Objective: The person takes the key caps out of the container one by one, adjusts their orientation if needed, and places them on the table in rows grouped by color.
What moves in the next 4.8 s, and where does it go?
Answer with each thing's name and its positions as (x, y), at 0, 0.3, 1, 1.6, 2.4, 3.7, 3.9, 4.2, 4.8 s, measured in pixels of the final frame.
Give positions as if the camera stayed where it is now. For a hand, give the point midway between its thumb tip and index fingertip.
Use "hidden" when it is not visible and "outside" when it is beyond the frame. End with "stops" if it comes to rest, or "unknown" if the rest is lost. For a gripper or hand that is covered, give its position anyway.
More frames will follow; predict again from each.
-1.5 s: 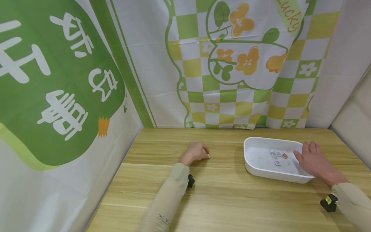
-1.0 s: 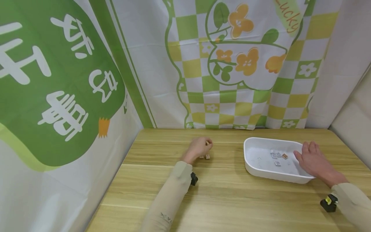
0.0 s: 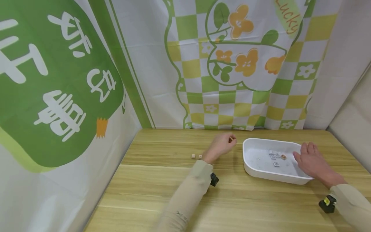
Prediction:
left hand: (230, 140) (241, 139) (261, 145) (270, 152) (277, 153) (275, 159) (275, 159) (275, 158) (275, 155)

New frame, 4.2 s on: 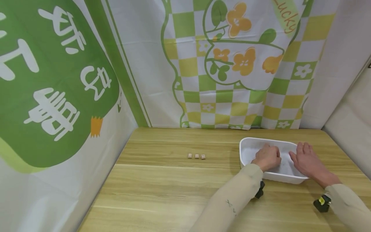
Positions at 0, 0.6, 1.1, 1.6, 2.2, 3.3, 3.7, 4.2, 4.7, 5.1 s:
pink key cap: hidden hidden (276, 151) (270, 147) (262, 142) (229, 140) (220, 142) (215, 148) hidden hidden
left hand: (271, 158) (271, 155) (270, 152) (265, 148) (259, 146) (227, 142) (218, 144) (210, 150) (207, 156) (206, 157)

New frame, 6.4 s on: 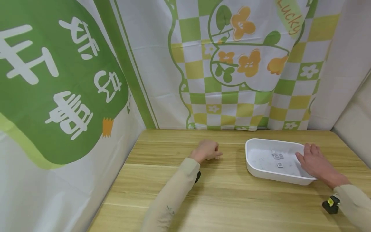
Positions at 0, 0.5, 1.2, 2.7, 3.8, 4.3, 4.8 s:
left hand: (213, 154) (219, 146) (240, 139) (274, 158) (275, 167) (274, 166) (275, 158)

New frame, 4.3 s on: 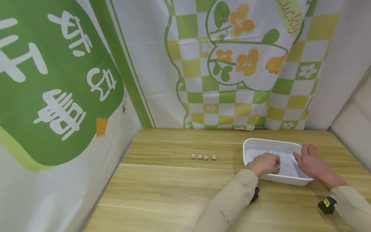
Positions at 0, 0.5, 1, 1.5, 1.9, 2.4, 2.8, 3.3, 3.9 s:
white key cap: (277, 165) (276, 159) (273, 153) (264, 150) (255, 148) (245, 146) (239, 147) (227, 150) (209, 154)
left hand: (271, 167) (272, 158) (270, 153) (261, 148) (251, 146) (240, 145) (233, 147) (222, 150) (203, 154)

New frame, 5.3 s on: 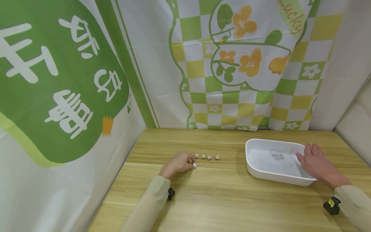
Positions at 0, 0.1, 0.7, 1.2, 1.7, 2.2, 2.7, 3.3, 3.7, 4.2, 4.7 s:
left hand: (190, 165) (190, 164) (198, 150) (218, 144) (236, 145) (253, 145) (265, 146) (271, 147) (270, 150) (266, 154) (265, 156)

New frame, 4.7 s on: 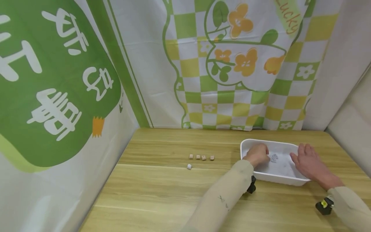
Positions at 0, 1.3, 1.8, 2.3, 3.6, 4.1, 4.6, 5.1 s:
white key cap: (268, 155) (259, 146) (248, 145) (239, 146) (210, 158) (203, 160) (197, 163) (197, 165)
left hand: (260, 156) (254, 146) (244, 145) (234, 146) (205, 158) (198, 160) (193, 162) (192, 165)

